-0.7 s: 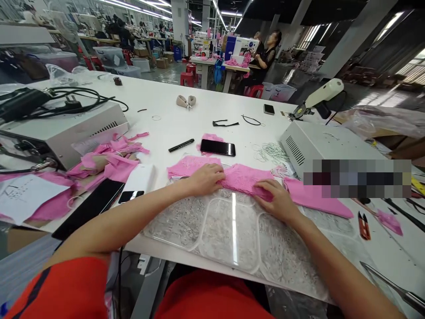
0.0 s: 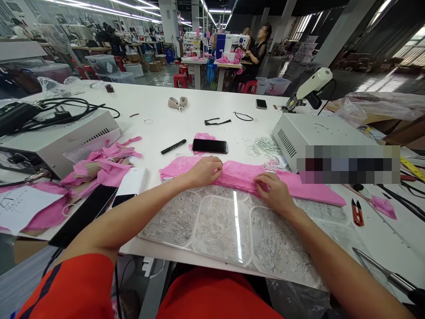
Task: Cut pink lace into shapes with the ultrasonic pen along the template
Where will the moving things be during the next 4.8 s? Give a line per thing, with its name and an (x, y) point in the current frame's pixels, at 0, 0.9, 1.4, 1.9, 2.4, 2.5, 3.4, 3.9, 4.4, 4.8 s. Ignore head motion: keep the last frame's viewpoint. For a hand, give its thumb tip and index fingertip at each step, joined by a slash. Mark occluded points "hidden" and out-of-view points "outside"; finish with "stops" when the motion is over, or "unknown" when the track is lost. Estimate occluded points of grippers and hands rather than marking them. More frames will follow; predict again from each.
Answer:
sheer pink lace piece: (239, 173) (211, 214) stops
sheer pink lace piece: hidden (241, 173) (241, 170) (235, 172) (242, 170) (249, 168) (283, 230) (287, 229) stops
left hand: (219, 171)/(219, 178) (218, 181)/(218, 183) (220, 179)/(220, 182) (222, 173)/(222, 177) (251, 180)/(236, 179) (256, 175)/(244, 176) (237, 232)/(246, 217) (266, 197)/(267, 197) (284, 182)/(281, 187) (285, 180)/(284, 185)
right hand: (257, 183)/(252, 184) (230, 183)/(230, 183) (232, 181)/(232, 184) (228, 178)/(230, 175) (245, 161)/(245, 161) (254, 159)/(255, 158) (331, 240)/(331, 241) (302, 189)/(298, 186) stops

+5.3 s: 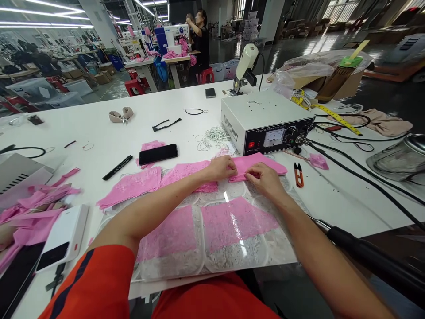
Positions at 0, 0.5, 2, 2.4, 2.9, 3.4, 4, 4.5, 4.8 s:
plain pink mesh piece: hidden (250, 164) (238, 217) (234, 218) (234, 218) (175, 223) (187, 232) (178, 232) (176, 233)
left hand: (234, 172)/(234, 176) (239, 178)/(237, 172) (217, 236)/(215, 242) (219, 232)/(221, 238) (215, 233)/(221, 238) (164, 216)/(169, 223) (156, 238)/(167, 226) (143, 240)/(154, 223) (145, 239)/(156, 222)
right hand: (246, 174)/(245, 177) (248, 172)/(247, 176) (267, 228)/(253, 222) (235, 237)/(230, 228) (251, 209)/(246, 208) (158, 249)/(149, 257) (203, 216)/(204, 220) (190, 211)/(189, 214) (199, 240)/(199, 243)

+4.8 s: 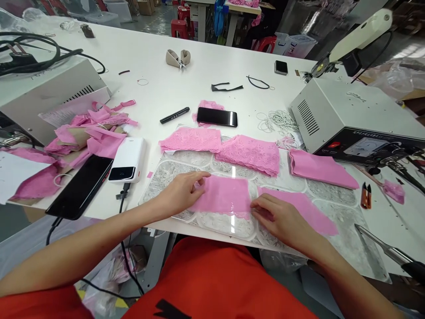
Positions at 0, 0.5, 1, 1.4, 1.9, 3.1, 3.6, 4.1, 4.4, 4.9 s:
plain pink mesh piece: (222, 195) (220, 195) (226, 203) stops
left hand: (200, 188)/(210, 178) (197, 186)/(205, 180) (259, 206)/(262, 206) (264, 210)/(266, 208) (265, 207)/(266, 206) (260, 197)/(270, 196) (265, 205)/(279, 201) stops
right hand: (254, 209)/(251, 212) (260, 212)/(255, 215) (282, 218)/(279, 219) (278, 215)/(276, 220) (307, 218)/(298, 211) (326, 240)/(321, 229) (342, 241)/(340, 227) (341, 240)/(339, 232) (340, 240)/(336, 225) (351, 244)/(345, 235)

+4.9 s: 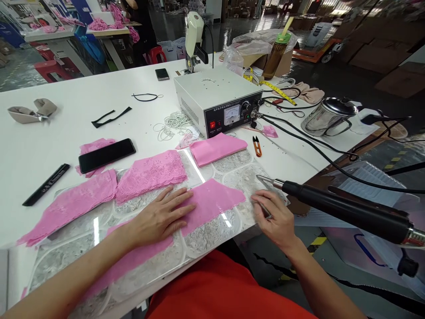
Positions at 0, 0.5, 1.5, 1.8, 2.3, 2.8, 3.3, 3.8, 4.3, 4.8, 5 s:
black ultrasonic pen: (344, 211) (340, 205) (324, 192) (323, 191) (284, 210) (238, 232) (210, 244) (203, 247) (201, 249) (188, 247) (186, 250)
left hand: (185, 221)/(197, 206) (224, 209)/(234, 200) (225, 209)/(234, 197) (225, 209)/(234, 197) (214, 212)/(221, 199) (191, 227)/(197, 212) (192, 226)/(199, 211) (192, 226)/(199, 212) (190, 226)/(197, 213) (149, 261)/(164, 251) (152, 261)/(165, 249)
right hand: (258, 203)/(251, 200) (311, 200)/(332, 181) (312, 186)/(304, 183) (308, 185)/(302, 182) unknown

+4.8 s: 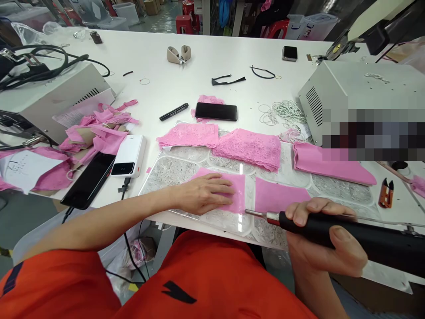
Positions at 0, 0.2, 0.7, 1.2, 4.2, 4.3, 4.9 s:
black ultrasonic pen: (349, 235) (344, 235) (348, 237) (344, 232) hidden hidden (200, 196)
left hand: (222, 205)/(230, 207) (220, 207)/(230, 206) (218, 205)/(229, 204) (218, 207)/(229, 205) (166, 183)/(186, 189) (160, 187)/(182, 193) (165, 190)/(179, 200)

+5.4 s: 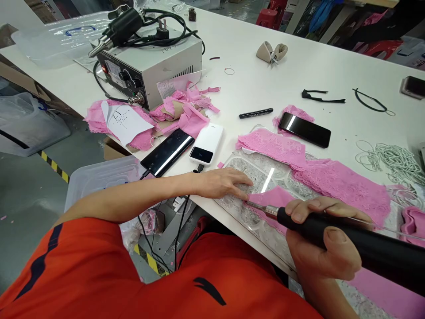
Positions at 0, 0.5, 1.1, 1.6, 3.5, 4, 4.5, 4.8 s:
black ultrasonic pen: (347, 237) (351, 241) outside outside hidden hidden (419, 222) outside
left hand: (233, 188)/(245, 205) (230, 187)/(245, 203) (258, 201)/(267, 203) (264, 197)/(273, 200) unknown
right hand: (323, 226)/(330, 215) (318, 225)/(328, 220) (385, 207)/(399, 205) outside unknown

